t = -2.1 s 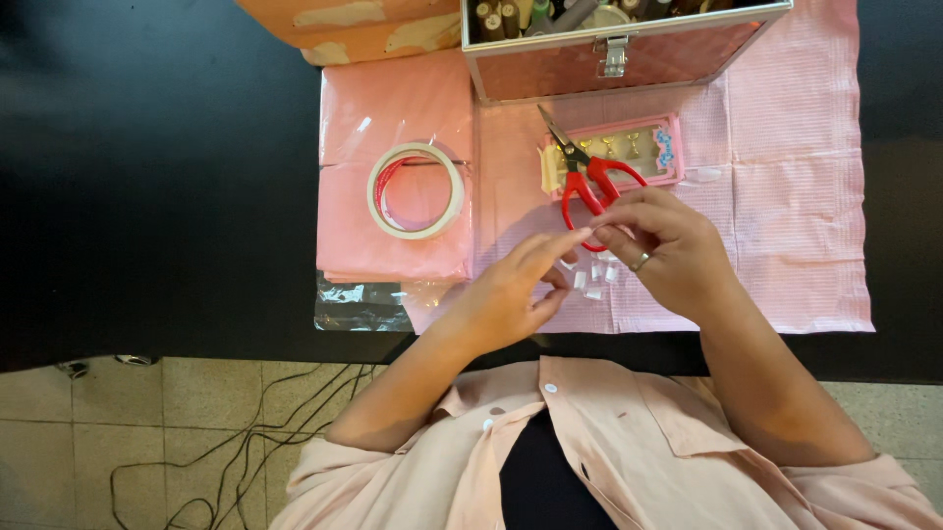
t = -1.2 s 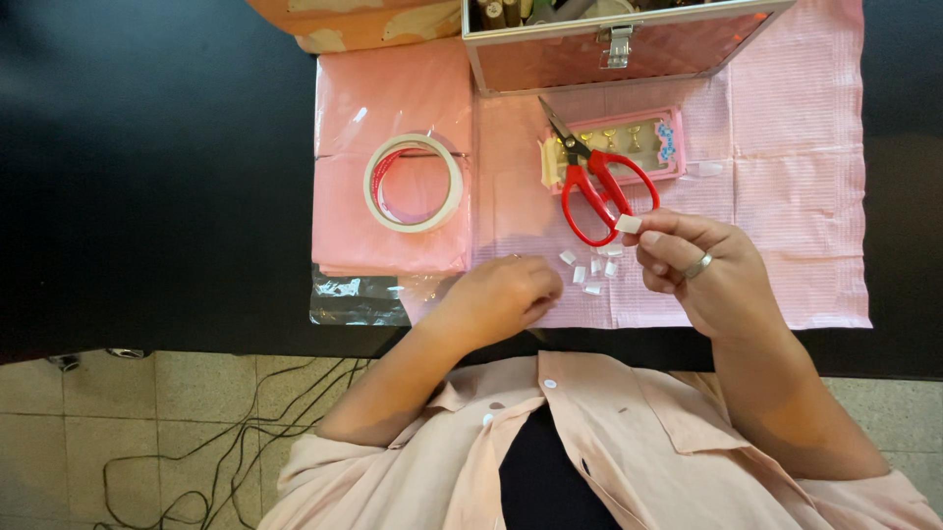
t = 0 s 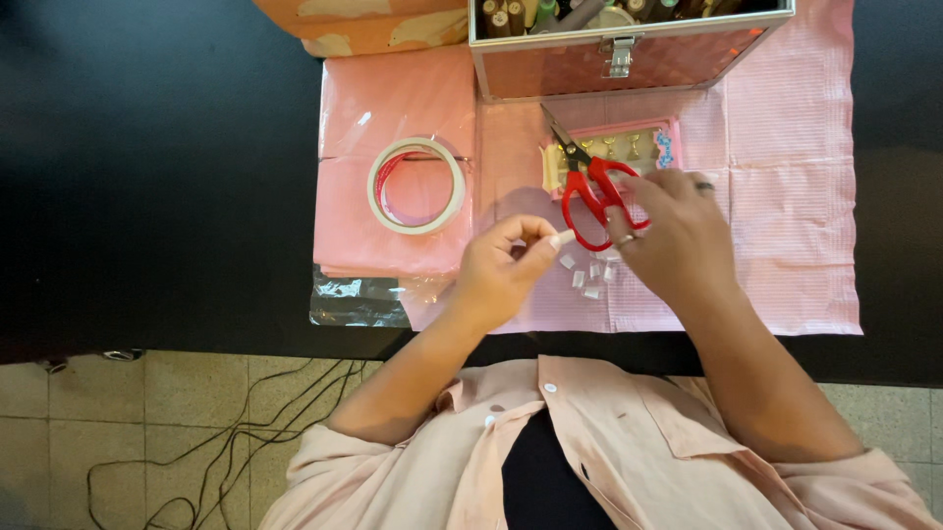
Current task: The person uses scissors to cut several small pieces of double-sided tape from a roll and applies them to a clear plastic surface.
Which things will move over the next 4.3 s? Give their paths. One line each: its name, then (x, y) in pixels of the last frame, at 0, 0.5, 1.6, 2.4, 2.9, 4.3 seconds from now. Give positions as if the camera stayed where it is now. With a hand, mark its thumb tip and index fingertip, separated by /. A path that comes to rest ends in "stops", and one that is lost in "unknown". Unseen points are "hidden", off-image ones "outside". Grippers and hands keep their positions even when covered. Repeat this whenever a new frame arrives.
red-handled scissors: (589, 174) (606, 187) (591, 294) (597, 288) (604, 275) (600, 171)
small white tape piece: (564, 237) (550, 214) (578, 218) (579, 218) (499, 161) (462, 151)
small white tape piece: hidden hidden hidden hidden (563, 236) (517, 196)
left hand: (553, 243)/(553, 241) (538, 220)/(538, 213) (565, 227)/(560, 228) (568, 228)/(564, 229) (516, 218)/(496, 161) (470, 201)/(457, 154)
right hand: (620, 202)/(625, 182) (610, 226)/(615, 187) (616, 361)/(576, 291) (604, 337)/(590, 299) (578, 300)/(622, 258) (599, 209)/(645, 174)

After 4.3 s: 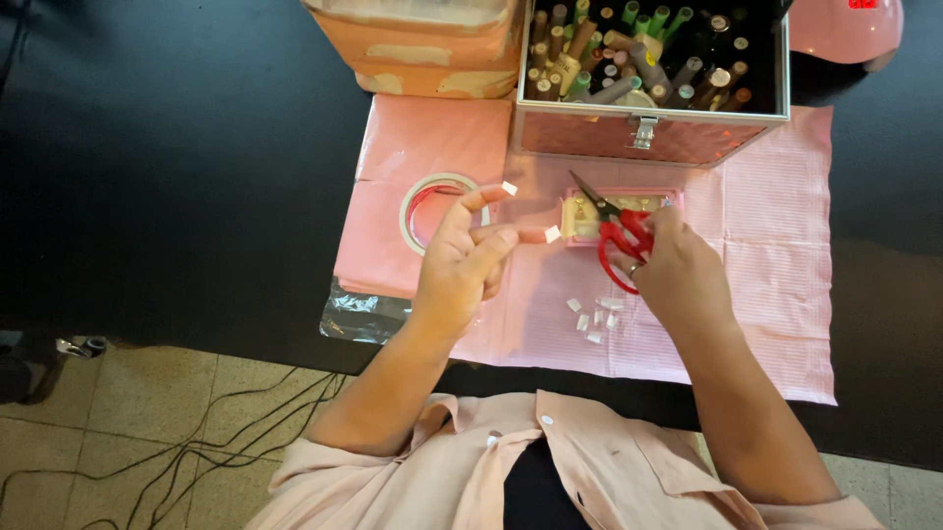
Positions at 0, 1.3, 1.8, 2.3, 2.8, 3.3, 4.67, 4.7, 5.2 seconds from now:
small white tape piece: (510, 188) (624, 263) (614, 260) (639, 263) (633, 277) (606, 261) (612, 271) (611, 272) (600, 276)
small white tape piece: (553, 234) hidden hidden (673, 278) (650, 292) (651, 304) (632, 331) (631, 332) (623, 337)
left hand: (511, 233)/(503, 191) (613, 304)/(619, 267) (604, 301)/(611, 260) (643, 325)/(633, 263) (637, 351)/(631, 281) (625, 331)/(603, 269) (633, 327)/(621, 275) (634, 327)/(622, 274) (627, 337)/(613, 277)
right hand: (610, 259)/(655, 234) (698, 253)/(743, 240) (701, 257)/(720, 235) (665, 322)/(677, 280) (641, 342)/(654, 293) (680, 319)/(680, 313) (627, 330)/(623, 328) (626, 328)/(622, 327) (617, 338)/(614, 340)

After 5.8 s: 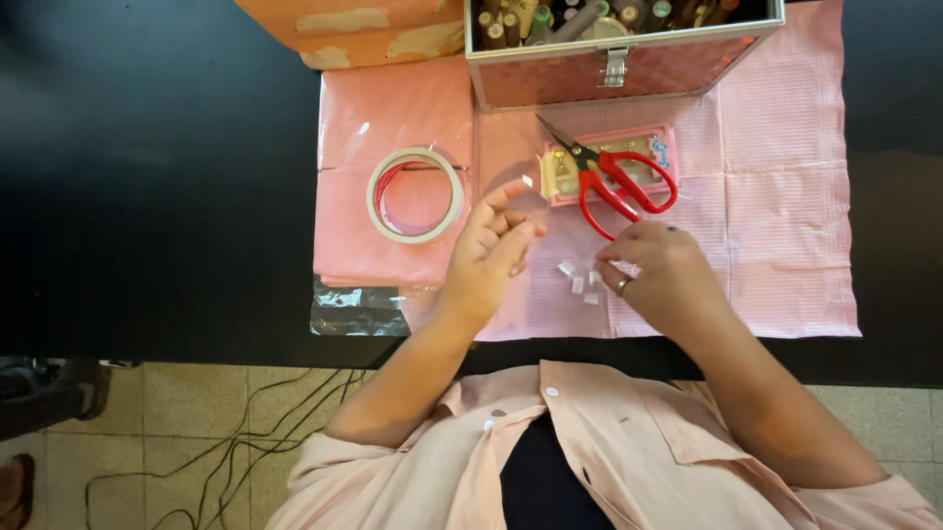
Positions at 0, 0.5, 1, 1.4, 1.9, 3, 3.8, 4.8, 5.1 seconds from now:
small white tape piece: (528, 181) (555, 207) (562, 209) (580, 229) (591, 241) (594, 244) hidden hidden hidden
left hand: (526, 227)/(523, 186) (549, 263)/(550, 207) (572, 262)/(558, 210) (577, 275)/(577, 228) (583, 293)/(587, 241) (593, 256)/(570, 198) (603, 283)/(597, 244) (574, 277)/(570, 270) (519, 253)/(531, 252)
right hand: (596, 263)/(598, 257) (591, 266)/(591, 261) (582, 257)/(580, 254) (601, 264)/(587, 268) (601, 245)/(594, 240) (610, 248)/(599, 254) (594, 276)/(593, 276) (613, 244)/(615, 237) (613, 205)/(629, 173)

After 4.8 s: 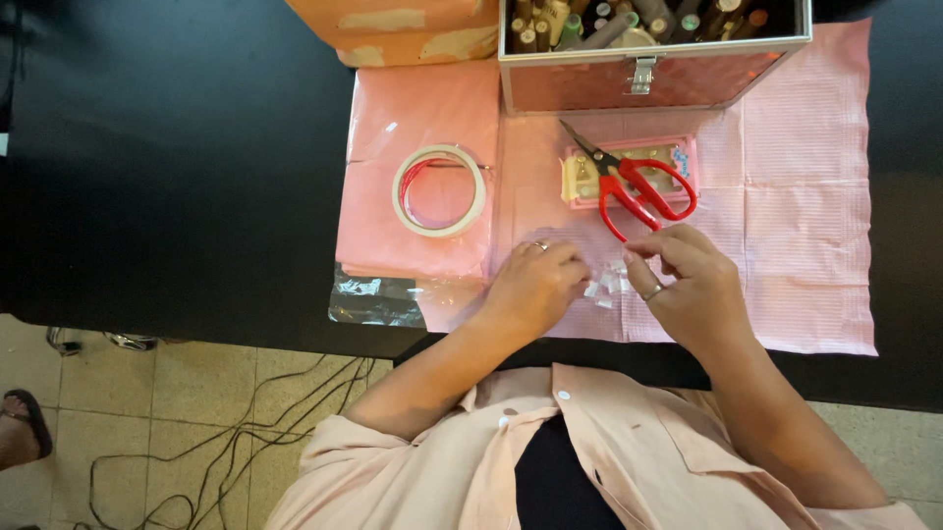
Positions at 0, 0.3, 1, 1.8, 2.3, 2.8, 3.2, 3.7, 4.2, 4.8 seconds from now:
red-handled scissors: (622, 175) (619, 177) (621, 185) (581, 235) (565, 229) (562, 233) (557, 236) (556, 236) (551, 244) (623, 258)
roll of double-sided tape: (438, 190) (438, 190) (437, 191) (430, 244) (435, 247) (424, 253) (431, 251) (437, 252) (436, 246) (439, 211)
short tape strip: hidden hidden hidden hidden hidden hidden hidden hidden (372, 189) (472, 202)
left hand: (588, 280)/(584, 274) (535, 253)/(547, 252) (457, 224)/(463, 231) (414, 252)/(391, 236) (435, 275)/(413, 243) (424, 264)/(399, 250) (368, 214)/(384, 226) (425, 243)/(418, 249) (428, 270)/(381, 199) (475, 266)/(469, 214)
right hand: (628, 250)/(630, 242) (630, 211)/(648, 181) (624, 224)/(647, 184) (553, 306)/(558, 224) (543, 271)/(538, 215) (537, 256)/(558, 223) (538, 251)/(547, 224) (543, 243)/(548, 226) (527, 261)/(535, 237) (592, 285)/(594, 288)

